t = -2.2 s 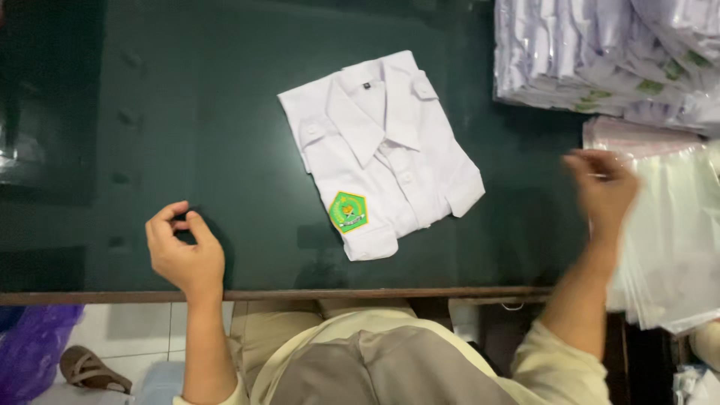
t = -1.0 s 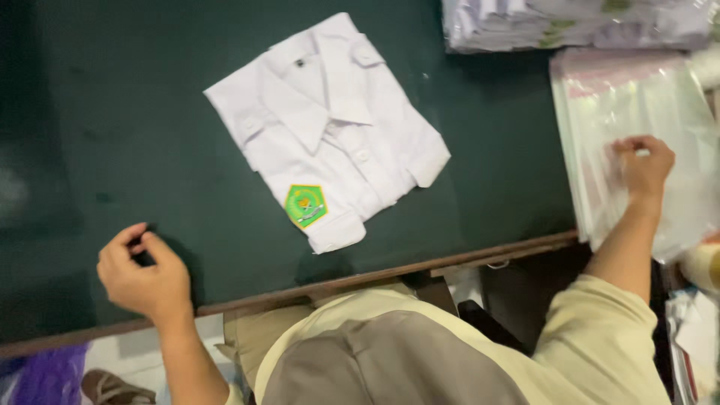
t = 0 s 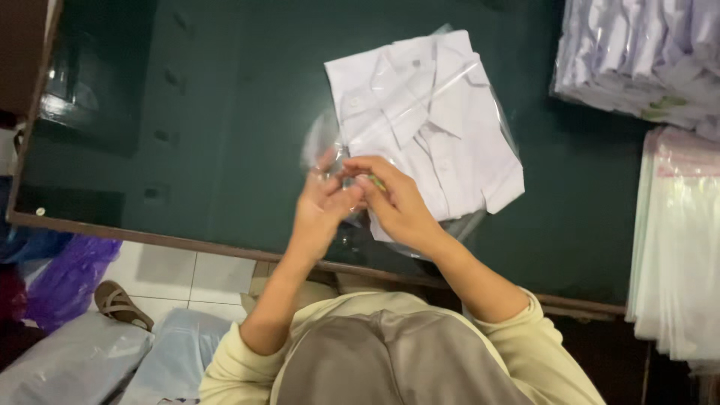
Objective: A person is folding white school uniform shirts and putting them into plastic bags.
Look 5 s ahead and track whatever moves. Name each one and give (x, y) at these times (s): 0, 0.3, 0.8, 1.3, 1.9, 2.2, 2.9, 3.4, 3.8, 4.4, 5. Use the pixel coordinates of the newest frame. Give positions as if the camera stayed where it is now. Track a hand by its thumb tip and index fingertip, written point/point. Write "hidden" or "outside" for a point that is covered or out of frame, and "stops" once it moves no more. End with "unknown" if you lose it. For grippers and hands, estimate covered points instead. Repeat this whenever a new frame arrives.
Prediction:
white uniform shirt with green badge: (425, 129) (425, 129) (425, 129) (425, 129) (425, 129) (425, 129) (425, 129) (462, 166) (479, 178) (482, 183) (468, 177)
clear plastic bag: (411, 146) (324, 161) (315, 139) (290, 144) (283, 151) (276, 153) (242, 154) (223, 128) (226, 134) stops
left hand: (359, 195)/(334, 157) (261, 175)/(266, 164) (359, 234)/(349, 189) (383, 248)/(373, 207) (354, 217)/(349, 216) (351, 215)/(348, 212) (335, 229)/(336, 210) (326, 198)/(300, 187) (436, 195)/(399, 169) (451, 182)/(414, 166) (453, 174)/(423, 156)
right hand: (360, 185)/(344, 173) (406, 192)/(417, 160) (434, 159)/(457, 151) (417, 151)/(427, 160) (413, 149)/(430, 134) (419, 141)/(434, 130) (419, 159)/(439, 122) (506, 183)/(533, 173) (500, 163)/(552, 139) (498, 178)/(542, 165) (450, 219)/(493, 161)

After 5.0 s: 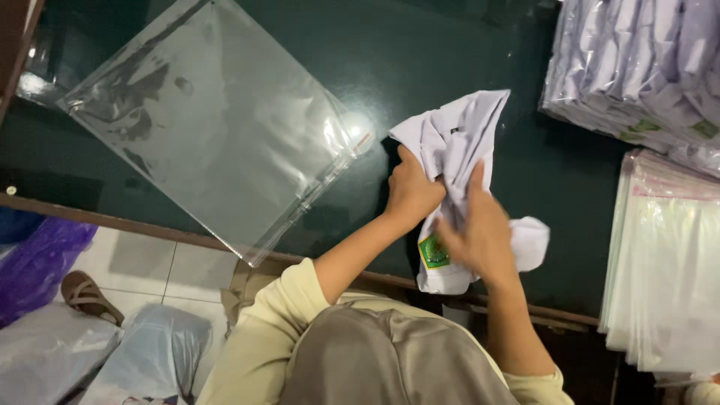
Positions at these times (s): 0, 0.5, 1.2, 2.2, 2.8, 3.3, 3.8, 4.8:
white uniform shirt with green badge: (457, 186) (461, 181) (500, 196) (399, 228) (400, 212) (401, 210) (380, 197) (378, 171)
clear plastic bag: (219, 126) (219, 126) (268, 160) (246, 150) (253, 142) (263, 156) (348, 170) (360, 165)
left hand: (443, 182)/(414, 162) (418, 224)/(415, 183) (296, 254)/(317, 244) (326, 198)/(335, 189) (332, 217)/(322, 171) (351, 242)/(371, 220) (442, 306)/(462, 306) (349, 229)/(336, 185)
right hand: (437, 226)/(482, 171) (446, 213)/(485, 171) (500, 204)/(508, 197) (403, 260)/(391, 228) (402, 242)/(396, 217) (407, 232)/(405, 199) (404, 223)/(404, 190) (367, 192)/(378, 179)

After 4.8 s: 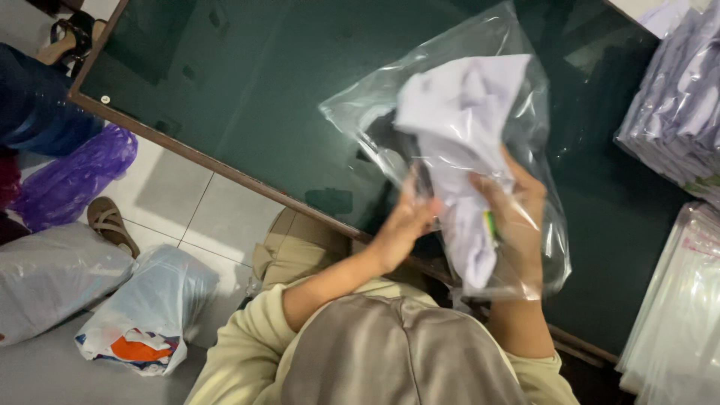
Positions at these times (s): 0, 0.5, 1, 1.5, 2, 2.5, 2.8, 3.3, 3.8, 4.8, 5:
white uniform shirt with green badge: (464, 158) (420, 164) (422, 160) (417, 149) (415, 163) (486, 180) stops
clear plastic bag: (456, 146) (419, 153) (415, 143) (407, 132) (410, 144) (486, 170) stops
stack of bagged white shirts: (677, 104) (677, 104) (677, 104) (677, 104) (677, 104) (677, 104) (677, 104) outside outside outside outside
left hand: (444, 203)/(421, 162) (411, 200)/(389, 188) (421, 221)/(372, 183) (408, 220)/(356, 166) (398, 220)/(364, 178) (528, 81)/(509, 48) (709, 17)/(655, 11) outside outside outside outside
right hand: (456, 174)/(465, 165) (463, 163)/(501, 126) (425, 257)/(427, 195) (410, 262)/(411, 201) (610, 115)/(619, 84) (573, 176)/(578, 156) (560, 182)/(578, 157) (579, 191)/(609, 164) (597, 184)/(617, 160) (558, 198)/(572, 170) (581, 202)/(601, 183)

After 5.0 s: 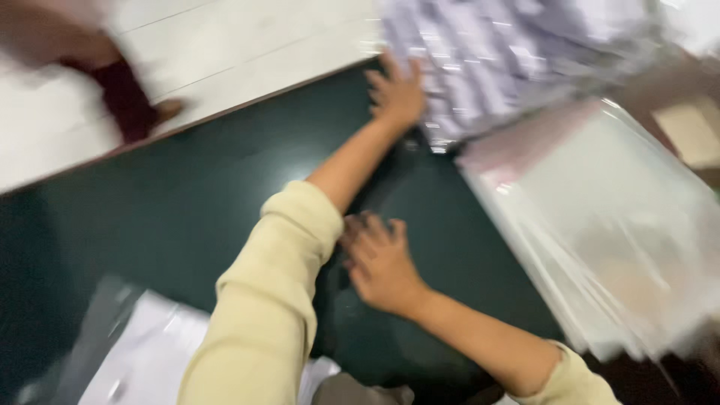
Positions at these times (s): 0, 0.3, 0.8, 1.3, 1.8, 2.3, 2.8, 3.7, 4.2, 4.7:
white uniform shirt with green badge: (152, 354) (152, 354) (212, 384) (193, 395) outside outside outside (182, 400) (183, 397) (178, 404)
clear plastic bag: (129, 343) (129, 343) (190, 383) (173, 395) outside outside outside (160, 398) (161, 396) (158, 403)
left hand: (423, 67)/(383, 57) (357, 188)/(340, 133) outside outside outside outside outside outside outside outside
right hand: (349, 271)/(341, 243) (378, 264)/(370, 242) (306, 350)/(294, 335) outside outside outside outside outside/(298, 398) (254, 398)/(261, 371) (262, 398)/(265, 398)

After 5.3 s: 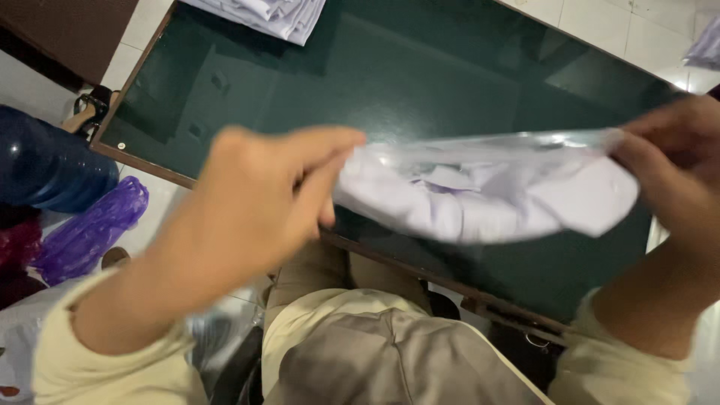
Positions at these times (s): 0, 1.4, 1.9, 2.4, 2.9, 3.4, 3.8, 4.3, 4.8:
white uniform shirt with green badge: (484, 197) (387, 136) (386, 139) (391, 171) (455, 111) (404, 127) (413, 115) (419, 140) (416, 143)
clear plastic bag: (484, 182) (387, 140) (386, 144) (391, 171) (455, 111) (408, 136) (415, 121) (421, 148) (416, 151)
left hand: (340, 164)/(369, 152) (348, 185)/(326, 152) (335, 188)/(313, 155) (348, 234)/(343, 216) (424, 220)/(409, 150) (415, 205)/(421, 171) (424, 204)/(447, 172) (417, 208)/(454, 206) (395, 223)/(414, 198)
right hand: (605, 142)/(624, 142) (372, 223)/(374, 168) (356, 281)/(353, 206) (399, 249)/(372, 232) (554, 165)/(521, 126) (451, 222)/(461, 206) (415, 236)/(417, 213) (401, 263)/(404, 233) (453, 240)/(461, 212)

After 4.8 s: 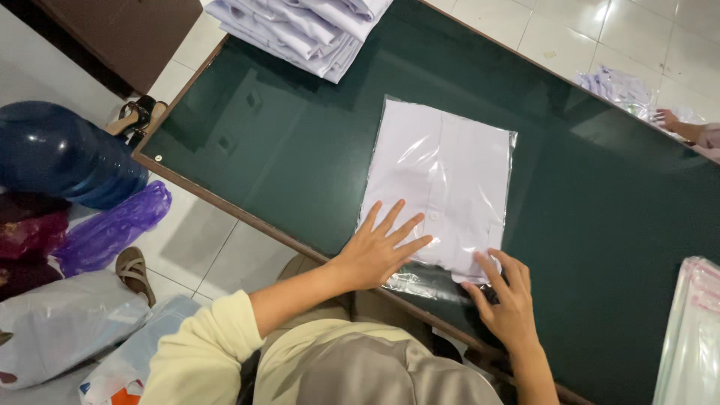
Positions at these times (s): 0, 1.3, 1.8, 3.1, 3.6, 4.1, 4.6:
white uniform shirt with green badge: (439, 189) (439, 175) (437, 180) (437, 203) (435, 202) (441, 196) (437, 194)
left hand: (410, 265)/(432, 244) (361, 270)/(355, 253) (361, 265)/(357, 258) (401, 262)/(385, 265) (397, 262)/(382, 266) (429, 294)/(439, 257) (399, 301)/(414, 251)
right hand: (468, 290)/(478, 263) (484, 298)/(478, 294) (501, 286)/(494, 290) (482, 306)/(486, 292) (380, 314)/(400, 263) (397, 301)/(404, 256) (439, 300)/(461, 248)

